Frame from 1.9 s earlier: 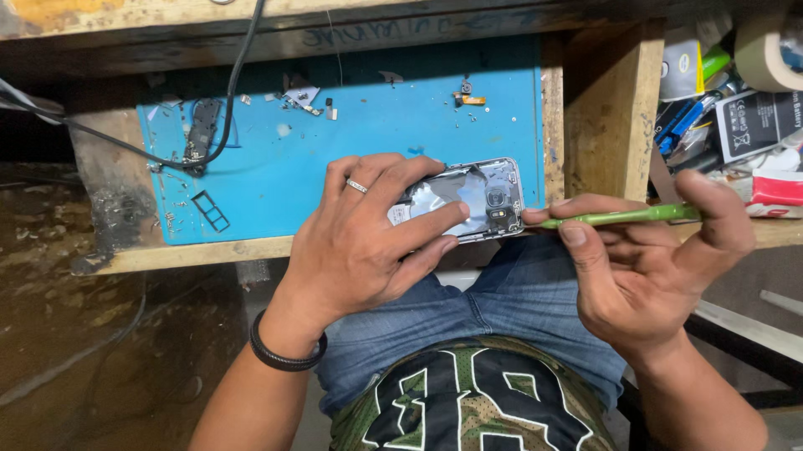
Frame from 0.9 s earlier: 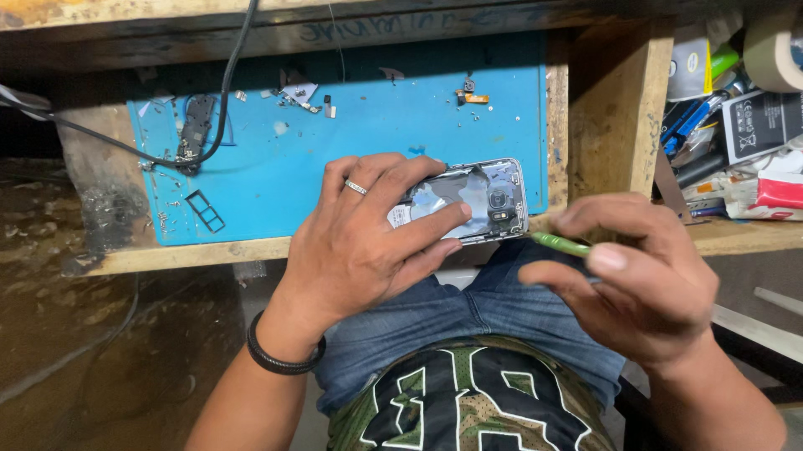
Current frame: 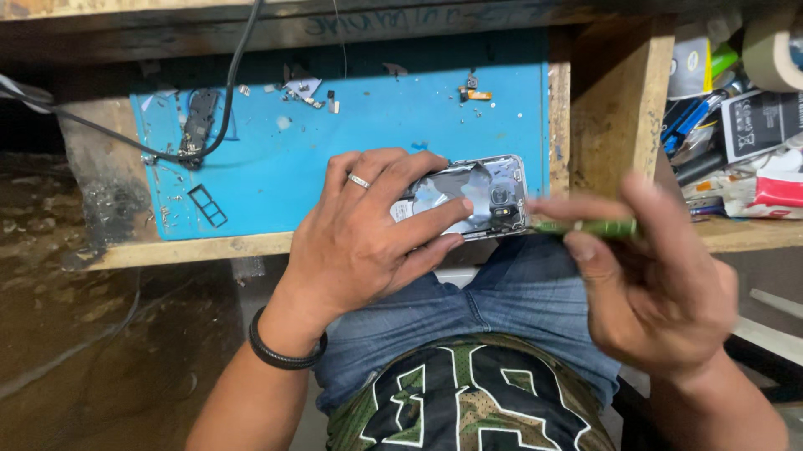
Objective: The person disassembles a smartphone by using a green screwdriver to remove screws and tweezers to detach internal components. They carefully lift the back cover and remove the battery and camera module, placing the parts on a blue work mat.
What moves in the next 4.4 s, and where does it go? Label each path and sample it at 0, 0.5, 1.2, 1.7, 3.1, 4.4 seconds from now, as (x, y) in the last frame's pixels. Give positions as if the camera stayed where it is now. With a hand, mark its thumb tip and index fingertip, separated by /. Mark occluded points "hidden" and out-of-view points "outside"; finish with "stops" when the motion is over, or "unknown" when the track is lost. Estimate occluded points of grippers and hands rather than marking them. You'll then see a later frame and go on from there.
green screwdriver: (583, 227) (561, 237) (594, 221) (606, 208) (548, 224) (620, 158)
right hand: (579, 241)/(627, 178) (572, 232)/(591, 207) (570, 238)/(659, 172) (564, 221)/(688, 164) (547, 244)/(580, 171) (579, 158)/(682, 120)

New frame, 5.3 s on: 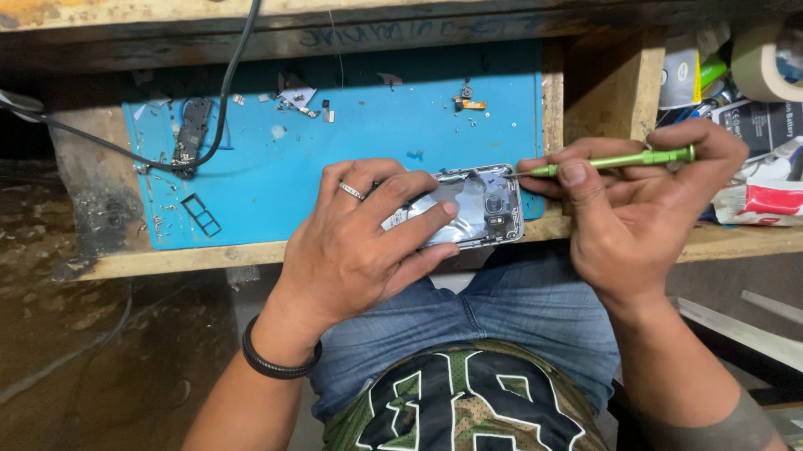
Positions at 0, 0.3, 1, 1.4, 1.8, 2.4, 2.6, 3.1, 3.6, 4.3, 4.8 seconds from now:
green screwdriver: (605, 163) (603, 169) (607, 179) (605, 204) (561, 203) (579, 186) (571, 203) (566, 200) (596, 191) (615, 167) (616, 173)
right hand: (572, 158)/(636, 144) (571, 165)/(635, 142) (577, 175)/(641, 142) (566, 203)/(640, 172) (557, 205)/(560, 163) (569, 199)/(611, 140) (561, 200)/(596, 153) (569, 203)/(620, 140) (585, 204)/(647, 143) (580, 164)/(659, 136) (570, 174)/(664, 137)

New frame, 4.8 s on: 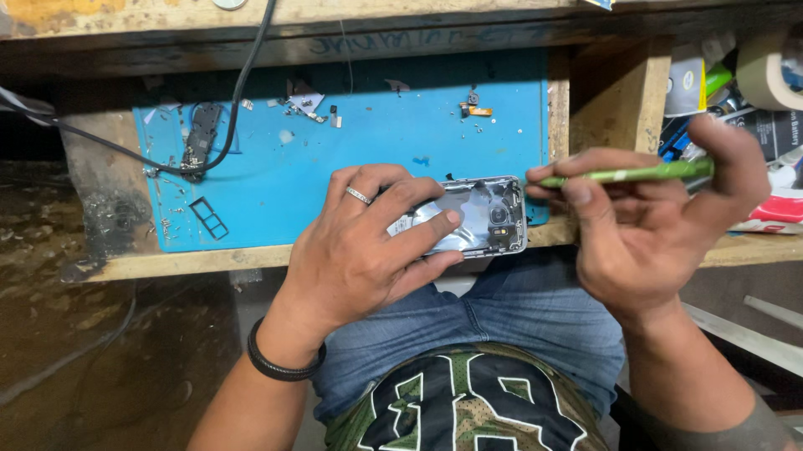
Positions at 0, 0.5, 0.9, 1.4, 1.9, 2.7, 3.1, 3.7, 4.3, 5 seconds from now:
green screwdriver: (621, 175) (608, 166) (604, 168) (591, 169) (583, 168) (579, 180) (596, 174) (639, 229) (554, 219) (526, 207)
left hand: (456, 258)/(454, 215) (453, 258)/(451, 218) (451, 256)/(449, 220) (451, 258)/(447, 219) (451, 258)/(447, 222) (455, 269)/(443, 224) (447, 264)/(443, 242) (461, 284)/(499, 243) (460, 295)/(486, 265) (466, 260)/(455, 243)
right hand: (575, 176)/(669, 140) (572, 164)/(639, 137) (570, 164)/(636, 151) (561, 167)/(628, 148) (558, 166)/(626, 141) (549, 181)/(615, 155) (562, 173)/(629, 149) (582, 219)/(696, 207) (521, 220)/(581, 189) (527, 217)/(528, 179)

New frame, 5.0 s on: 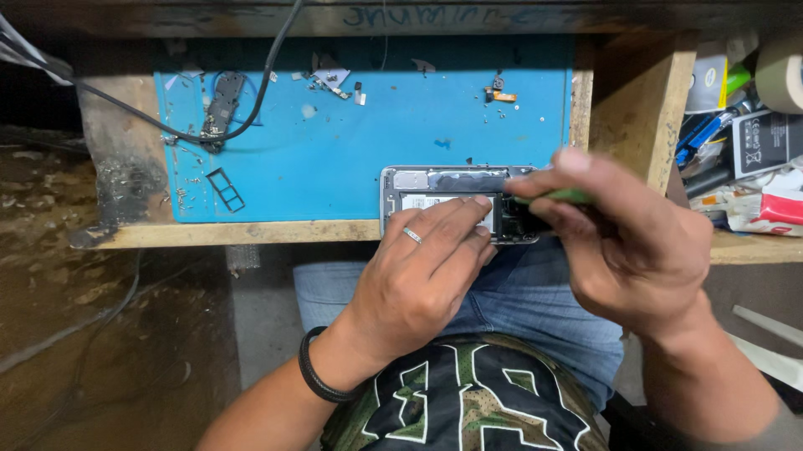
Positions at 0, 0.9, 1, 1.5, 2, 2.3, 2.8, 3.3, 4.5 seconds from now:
green screwdriver: (562, 197) (563, 189) (569, 179) (571, 192) (582, 171) (519, 162) (443, 191) (467, 165) (516, 137)
left hand: (490, 250)/(482, 232) (489, 251)/(484, 228) (489, 252)/(482, 231) (425, 204)/(406, 184) (433, 211)/(407, 169) (446, 213)/(411, 174) stops
right hand: (559, 208)/(570, 166) (555, 178)/(584, 122) (560, 190)/(604, 123) (566, 192)/(619, 138) (551, 188)/(627, 122) (490, 172)/(566, 108) (451, 197)/(470, 172) (480, 172)/(476, 105) (480, 147)/(554, 80)

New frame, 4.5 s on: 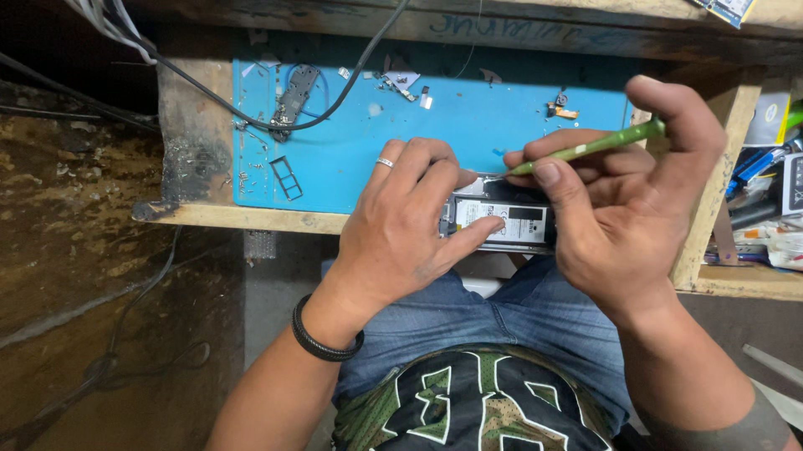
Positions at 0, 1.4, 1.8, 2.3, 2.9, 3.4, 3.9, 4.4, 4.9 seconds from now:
green screwdriver: (582, 150) (539, 162) (541, 151) (546, 152) (551, 156) (518, 168) (528, 147) (566, 236) (559, 245)
right hand: (541, 157)/(631, 100) (538, 177)/(552, 117) (525, 159)/(563, 90) (541, 167)/(578, 100) (546, 174)/(588, 105) (514, 196)/(515, 159) (520, 180)/(528, 148) (544, 228)/(566, 220) (539, 235)/(565, 229)

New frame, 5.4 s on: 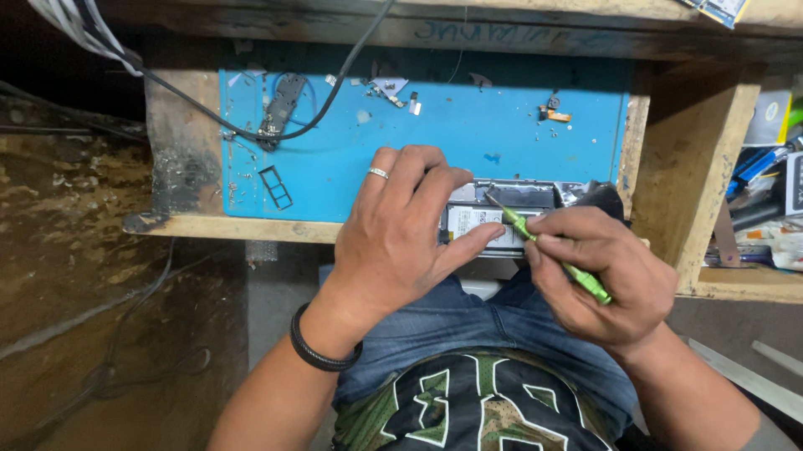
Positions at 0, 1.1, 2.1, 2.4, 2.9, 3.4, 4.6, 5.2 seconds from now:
green screwdriver: (550, 248) (549, 247) (548, 241) (554, 246) (557, 249) (561, 248) (573, 250) (640, 172)
left hand: (494, 227)/(462, 176) (492, 227)/(460, 176) (493, 227)/(460, 176) (492, 227)/(460, 176) (494, 227)/(461, 176) (492, 227)/(459, 176) (494, 229)/(462, 177) (492, 225)/(503, 188)
right hand: (528, 242)/(555, 241) (530, 237)/(553, 238) (529, 232)/(548, 227) (535, 235)/(555, 236) (540, 242)/(562, 245) (546, 236)/(567, 243) (563, 240)/(581, 243) (619, 162)/(696, 136)

